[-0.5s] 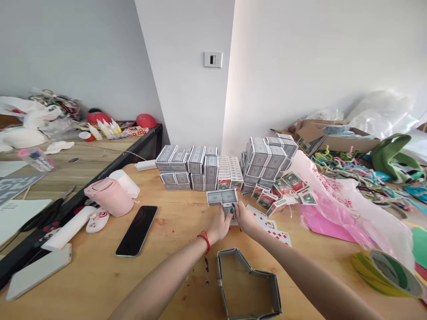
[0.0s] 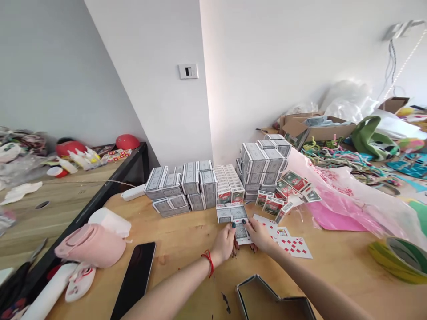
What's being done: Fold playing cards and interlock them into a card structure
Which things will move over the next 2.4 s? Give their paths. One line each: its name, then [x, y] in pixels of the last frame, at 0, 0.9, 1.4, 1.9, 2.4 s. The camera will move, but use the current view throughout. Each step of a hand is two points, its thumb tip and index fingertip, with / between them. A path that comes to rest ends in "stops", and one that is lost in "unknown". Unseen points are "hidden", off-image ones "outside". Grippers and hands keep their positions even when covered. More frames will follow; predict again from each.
L-shaped panel of interlocked playing cards: [236, 221] [240, 218] [245, 216] [242, 231] [240, 238]
left hand: [235, 227]/[239, 233] [239, 240]/[241, 243] [239, 241]/[244, 235] [230, 226]/[233, 227] [237, 231]/[236, 225]
right hand: [244, 222]/[245, 228] [249, 227]/[248, 224] [254, 225]/[249, 222] [256, 229]/[254, 230] [251, 235]/[252, 234]

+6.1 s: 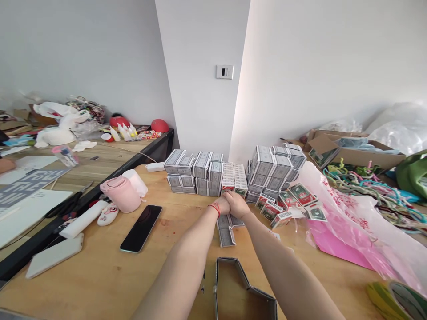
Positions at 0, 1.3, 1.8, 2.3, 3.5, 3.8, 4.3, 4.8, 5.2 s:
L-shaped panel of interlocked playing cards: [227, 228] [233, 225] [265, 235] [261, 227] [246, 222] [250, 221] [237, 208] [231, 206] [230, 210]
ring-shaped frame of folded playing cards: [240, 294] [226, 279] [221, 233] [220, 224] [219, 224] [219, 224] [222, 225] stops
left hand: [241, 203]/[241, 198] [201, 250]/[209, 246] [197, 226]/[199, 221] [206, 213]/[209, 204] [200, 209]/[209, 208] [214, 233]/[206, 205] [225, 233]/[215, 209] [226, 234]/[217, 209] [232, 231]/[225, 207]
right hand: [227, 206]/[221, 197] [256, 221]/[254, 224] [284, 251]/[288, 236] [273, 239]/[271, 237] [249, 243]/[236, 229] [249, 236]/[241, 218] [236, 222]/[232, 205] [231, 222]/[226, 204] [230, 224]/[224, 207]

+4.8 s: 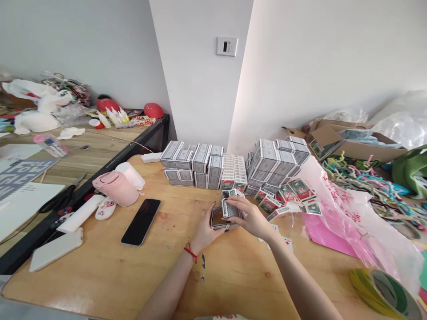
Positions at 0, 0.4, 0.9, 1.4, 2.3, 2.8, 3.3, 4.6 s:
ring-shaped frame of folded playing cards: [221, 218] [224, 219] [225, 219] [226, 220] [227, 222] [227, 221] [225, 222] [230, 213]
left hand: [225, 229]/[216, 205] [231, 227]/[225, 204] [231, 227]/[227, 202] [231, 227]/[226, 201] [233, 227]/[226, 202] [232, 226]/[227, 203] [227, 234]/[222, 208] [217, 222]/[216, 214]
right hand: [230, 220]/[226, 202] [230, 222]/[224, 205] [233, 222]/[227, 205] [232, 223]/[226, 205] [232, 227]/[227, 207] [231, 228]/[228, 205] [225, 228]/[216, 208] [242, 225]/[244, 221]

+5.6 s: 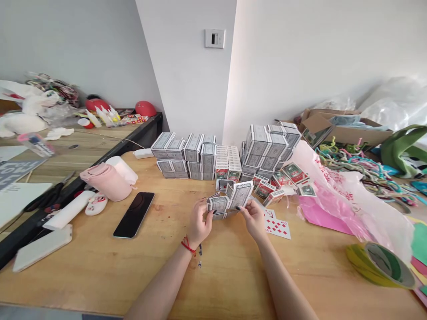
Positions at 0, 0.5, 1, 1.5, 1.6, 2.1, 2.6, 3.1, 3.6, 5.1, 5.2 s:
right hand: [240, 207]/[242, 207] [239, 207]/[241, 206] [238, 209]/[241, 209] [237, 209]/[240, 209] [238, 209]/[240, 209] [237, 206]/[237, 199] [237, 205]/[234, 197] [237, 206]/[236, 206] [238, 204]/[239, 206] [242, 207]/[246, 214] [242, 207]/[246, 214]

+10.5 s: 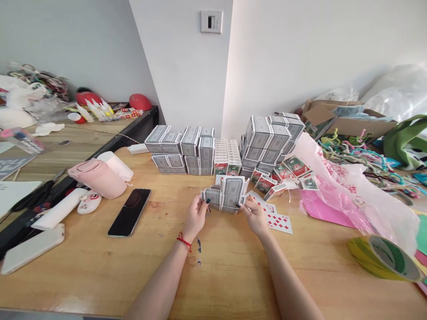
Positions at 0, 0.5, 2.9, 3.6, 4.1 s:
ring-shaped frame of folded playing cards: [223, 202] [223, 201] hidden [227, 190] [227, 190]
right hand: [239, 205]/[241, 215] [238, 207]/[243, 217] [235, 208]/[233, 211] [240, 205]/[241, 207] [240, 204]/[241, 208]

